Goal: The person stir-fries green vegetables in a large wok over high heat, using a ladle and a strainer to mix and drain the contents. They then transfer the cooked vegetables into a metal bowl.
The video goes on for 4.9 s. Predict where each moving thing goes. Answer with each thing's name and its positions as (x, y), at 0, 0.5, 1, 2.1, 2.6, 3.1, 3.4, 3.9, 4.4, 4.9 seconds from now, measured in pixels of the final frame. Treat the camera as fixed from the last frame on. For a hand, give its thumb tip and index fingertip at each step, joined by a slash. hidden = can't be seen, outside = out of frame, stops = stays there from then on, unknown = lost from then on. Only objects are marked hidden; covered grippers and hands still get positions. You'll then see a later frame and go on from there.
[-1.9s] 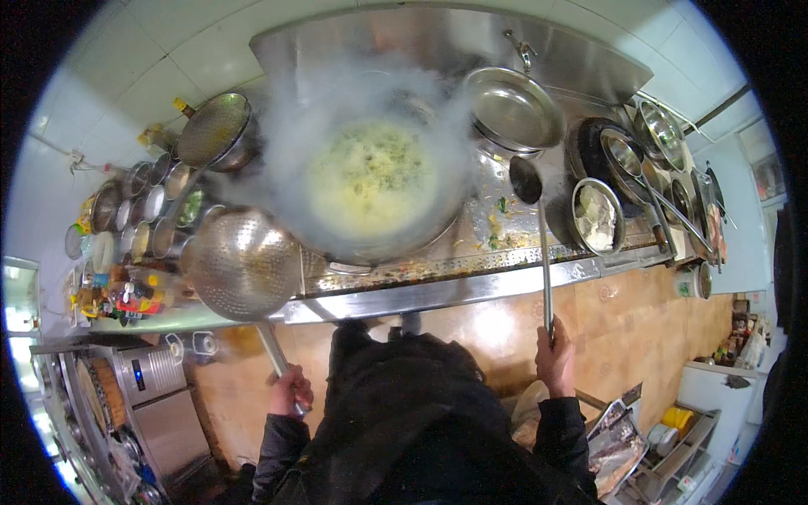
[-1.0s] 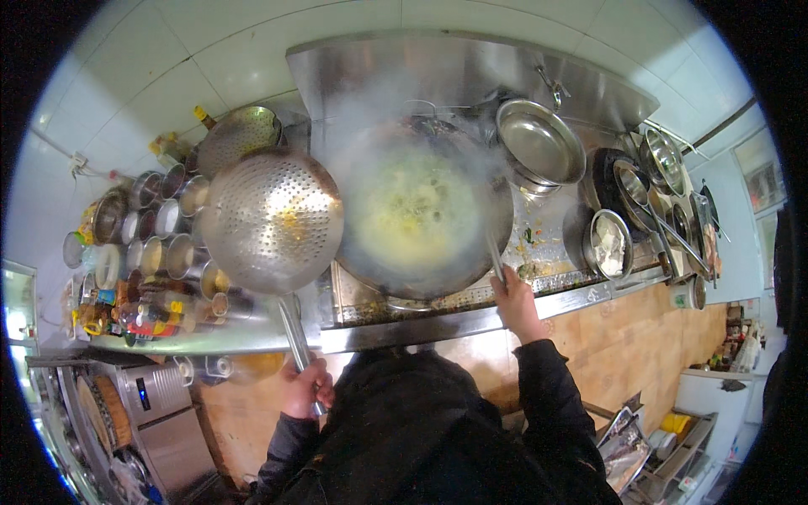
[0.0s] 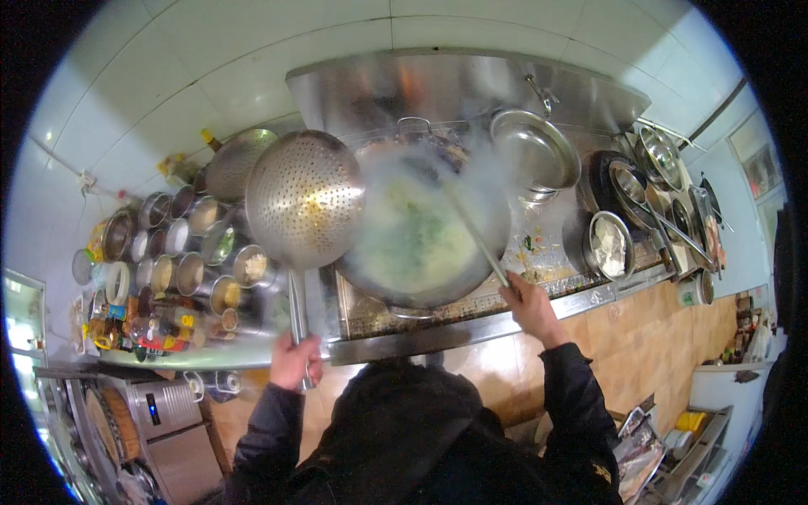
perforated steel strainer: (306, 201) (371, 201) (398, 229) (408, 226) (387, 189) (425, 209) (429, 222) (416, 224) (518, 119) (544, 90)
long-handled steel ladle: (457, 208) (460, 246) (443, 248) (466, 244) (496, 235) (505, 275) stops
green leafy vegetables: (410, 234) (410, 234) (403, 246) (418, 240) (409, 201) (440, 214) (447, 225) (440, 228) (498, 131) (537, 157)
left hand: (316, 338)/(309, 341) (341, 293)/(332, 293) (380, 307)/(369, 317) (378, 313)/(363, 321) (366, 331)/(368, 333) (440, 364)/(440, 359) (456, 384)/(454, 377) (440, 376)/(437, 377) (514, 215)/(505, 226) (539, 179)/(534, 183)
right hand: (502, 289)/(507, 273) (502, 304)/(494, 315) (491, 325)/(484, 325) (510, 339)/(507, 333) (523, 311)/(513, 311) (513, 213)/(509, 201) (460, 177)/(457, 173) (465, 176)/(463, 162) (584, 297)/(580, 316) (571, 305)/(564, 318)

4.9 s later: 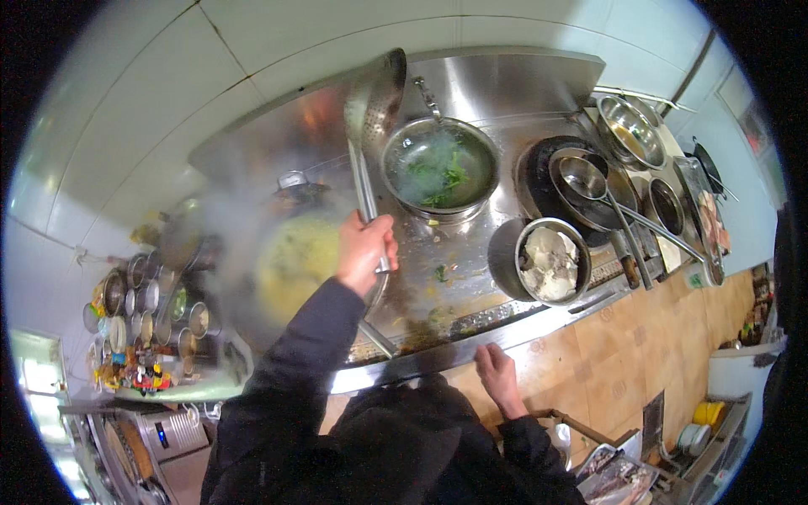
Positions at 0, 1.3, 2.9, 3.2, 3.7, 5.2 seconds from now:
perforated steel strainer: (376, 106) (290, 259) (275, 249) (247, 259) (238, 270) (266, 195)
long-handled steel ladle: (370, 332) (383, 215) (453, 273) (453, 294) (458, 291) (467, 277)
left hand: (387, 219)/(381, 225) (304, 333)/(299, 345) (276, 326)/(269, 338) (233, 342)/(226, 354) (214, 353)/(206, 365) (285, 320)/(284, 329)
right hand: (479, 347)/(476, 360) (416, 364)/(414, 350) (432, 387)/(429, 385) (440, 384)/(428, 384) (390, 383)/(393, 375) (487, 354)/(487, 357)

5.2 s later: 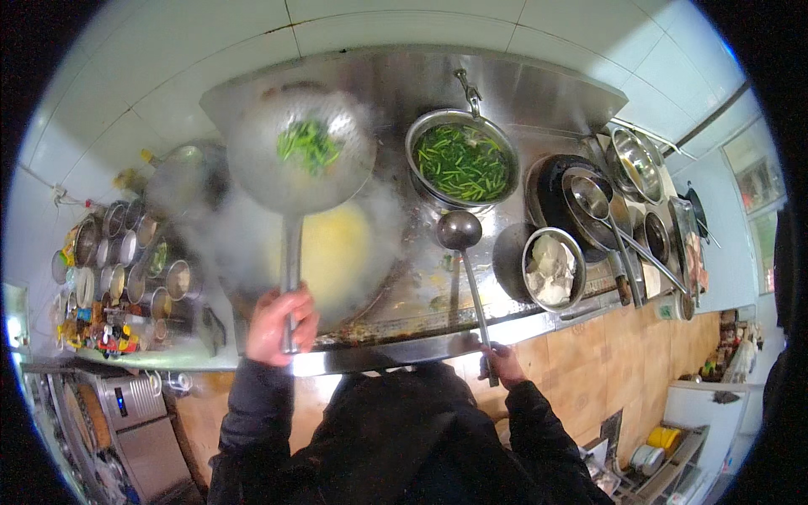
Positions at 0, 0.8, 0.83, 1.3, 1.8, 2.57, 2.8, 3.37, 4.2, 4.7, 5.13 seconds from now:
perforated steel strainer: (303, 149) (389, 95) (384, 101) (247, 197) (234, 233) (319, 209) (289, 203) (304, 252) (451, 307) (445, 311) (420, 266)
long-handled steel ladle: (468, 270) (486, 269) (487, 269) (487, 188) (499, 188) (532, 224) (513, 232) stops
large steel bowl: (461, 158) (461, 158) (461, 158) (461, 158) (461, 158) (461, 158) (461, 158) (461, 162) (491, 196) (510, 215) (502, 280)
green leafy vegetables: (461, 163) (461, 163) (461, 163) (461, 163) (461, 163) (461, 163) (461, 163) (458, 166) (486, 202) (505, 215) (493, 279)
left hand: (302, 291)/(300, 301) (400, 225)/(397, 234) (391, 232)/(390, 241) (280, 328)/(279, 346) (267, 339)/(266, 349) (313, 324)/(327, 324) (296, 338)/(314, 333) (338, 395)/(344, 393) (387, 433)/(390, 433) (386, 400)/(375, 409) (422, 352)/(411, 362)
right hand: (482, 347)/(480, 351) (515, 360)/(518, 363) (517, 362)/(520, 364) (515, 265)/(517, 260) (516, 288)/(521, 279) (485, 265)/(483, 272) (480, 246)/(482, 243) (467, 201)/(460, 203) (517, 239)/(520, 242) (537, 269)/(538, 266) (541, 331)/(544, 329)

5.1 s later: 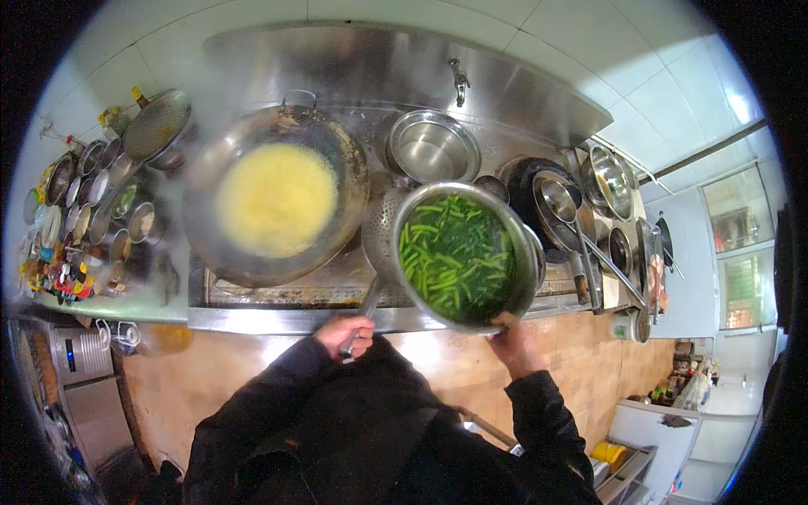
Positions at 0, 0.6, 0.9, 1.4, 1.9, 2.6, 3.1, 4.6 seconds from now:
perforated steel strainer: (384, 235) (401, 234) (406, 229) (408, 246) (410, 249) (414, 252) (410, 264) (417, 244)
large steel bowl: (463, 258) (450, 300) (465, 292) (481, 275) (502, 237) (513, 231) (530, 264) (423, 253)
green leafy vegetables: (454, 256) (434, 291) (437, 280) (429, 267) (416, 253) (409, 258) (419, 268) (423, 246)
left hand: (373, 322)/(361, 331) (362, 325)/(352, 334) (372, 317)/(363, 325) (374, 329)/(363, 336) (376, 330)/(363, 337) (374, 330)/(365, 338) (346, 354)/(341, 358) (393, 343)/(383, 348)
right hand: (496, 319)/(499, 318) (490, 351)/(487, 348) (508, 336)/(506, 338) (526, 312)/(523, 312) (543, 276)/(551, 272) (556, 298)/(591, 266) (550, 323)/(581, 300) (403, 276)/(405, 245)

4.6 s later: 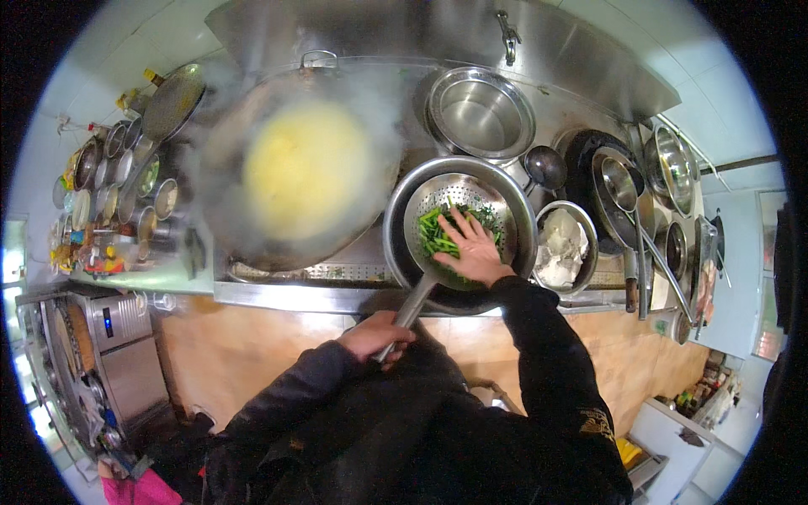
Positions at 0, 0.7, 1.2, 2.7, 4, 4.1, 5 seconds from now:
perforated steel strainer: (452, 225) (456, 228) (454, 227) (489, 152) (451, 247) (453, 245) (448, 235)
green leafy vegetables: (454, 232) (455, 238) (450, 232) (490, 161) (447, 256) (444, 252) (446, 246)
left hand: (416, 334)/(406, 338) (411, 341)/(406, 340) (414, 333)/(411, 335) (371, 380)/(371, 365) (392, 340)/(381, 338) (395, 340)/(385, 338) (399, 343)/(392, 343)
right hand: (437, 255)/(442, 219) (434, 242)/(441, 224) (448, 234)/(468, 207) (497, 270)/(504, 258) (501, 251)/(523, 227) (457, 240)/(473, 208) (415, 238)/(420, 224)

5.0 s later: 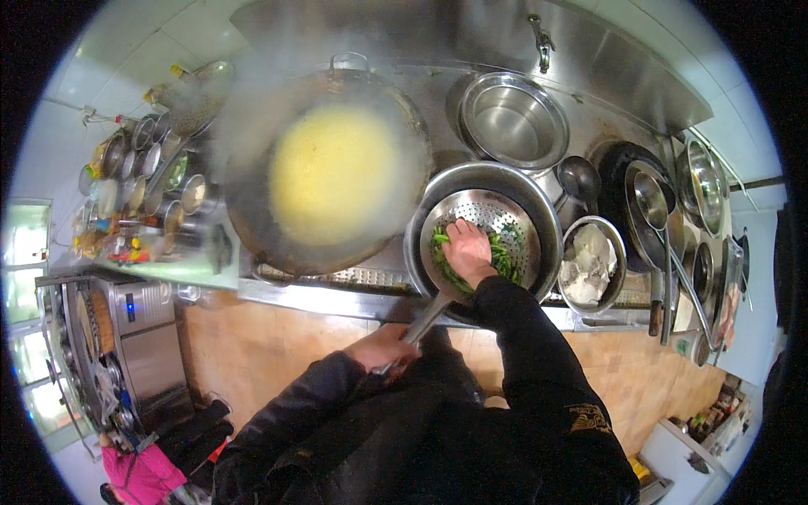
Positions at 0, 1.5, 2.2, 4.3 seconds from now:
perforated steel strainer: (477, 246) (491, 244) (482, 126) (494, 175)
large steel bowl: (482, 240) (482, 240) (583, 247) (475, 252)
green leafy vegetables: (475, 256) (487, 254) (485, 144) (470, 263)
left hand: (420, 352)/(413, 351) (413, 367)/(410, 359) (359, 402)/(357, 386) (384, 367)/(382, 344)
right hand: (444, 245)/(449, 232) (555, 292)/(559, 286) (580, 277)/(622, 251) (532, 236)/(540, 209)

